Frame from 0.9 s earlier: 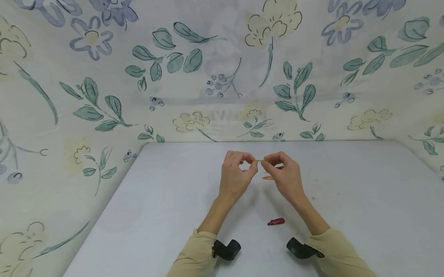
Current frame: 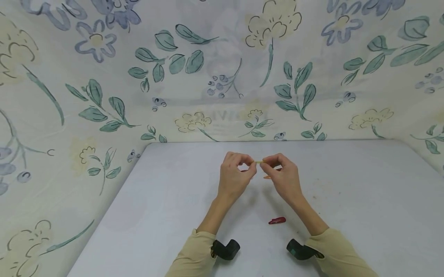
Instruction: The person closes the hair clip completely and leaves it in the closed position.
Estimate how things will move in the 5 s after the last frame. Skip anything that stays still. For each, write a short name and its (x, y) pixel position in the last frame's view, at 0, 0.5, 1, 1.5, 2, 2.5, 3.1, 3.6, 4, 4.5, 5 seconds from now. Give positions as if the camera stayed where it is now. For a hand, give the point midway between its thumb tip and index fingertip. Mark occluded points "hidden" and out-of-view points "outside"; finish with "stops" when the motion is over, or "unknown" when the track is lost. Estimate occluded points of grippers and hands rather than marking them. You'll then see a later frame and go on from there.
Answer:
yellow snap hair clip: (257, 162) (258, 164) (258, 164) (257, 163) (256, 163) (254, 166) (251, 167) (249, 173) (247, 176) (246, 181) (246, 182)
left hand: (242, 163) (242, 164) (242, 164) (241, 164) (240, 163) (240, 165) (235, 168) (233, 174) (232, 178) (230, 181) (230, 182)
right hand: (251, 162) (251, 163) (251, 163) (250, 162) (249, 164) (247, 165) (243, 167) (240, 174) (239, 178) (239, 181) (239, 182)

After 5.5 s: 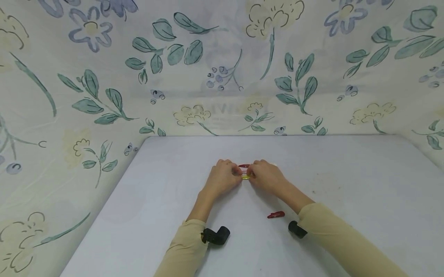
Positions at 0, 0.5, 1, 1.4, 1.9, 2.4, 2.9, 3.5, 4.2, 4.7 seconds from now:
left hand: (229, 176) (229, 174) (232, 170) (240, 168) (245, 183) (257, 200) (261, 213) (259, 217) (260, 215) (258, 211)
right hand: (238, 178) (239, 175) (249, 171) (261, 174) (268, 190) (271, 207) (269, 213) (268, 216) (267, 214) (267, 211)

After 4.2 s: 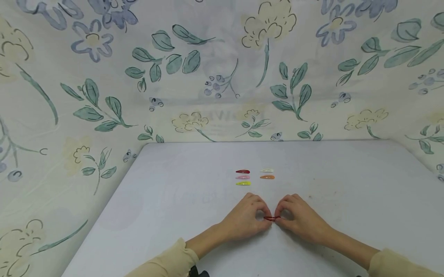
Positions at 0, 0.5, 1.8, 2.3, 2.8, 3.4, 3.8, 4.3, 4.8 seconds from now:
dark red snap hair clip: (271, 219) (270, 214) (264, 188) (262, 171) (259, 165) stops
left hand: (257, 220) (255, 215) (247, 187) (248, 171) (245, 164) stops
right hand: (264, 218) (264, 215) (257, 188) (258, 172) (255, 164) stops

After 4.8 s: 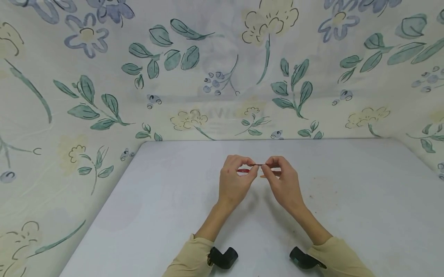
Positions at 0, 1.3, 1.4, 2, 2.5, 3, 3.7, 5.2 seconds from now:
dark red snap hair clip: (259, 165) (259, 165) (258, 165) (258, 165) (257, 166) (258, 166) (263, 165) (269, 181)
left hand: (244, 165) (244, 165) (243, 165) (243, 166) (243, 165) (244, 166) (247, 166) (251, 181)
right hand: (252, 165) (251, 166) (250, 166) (250, 166) (250, 167) (251, 167) (255, 165) (262, 181)

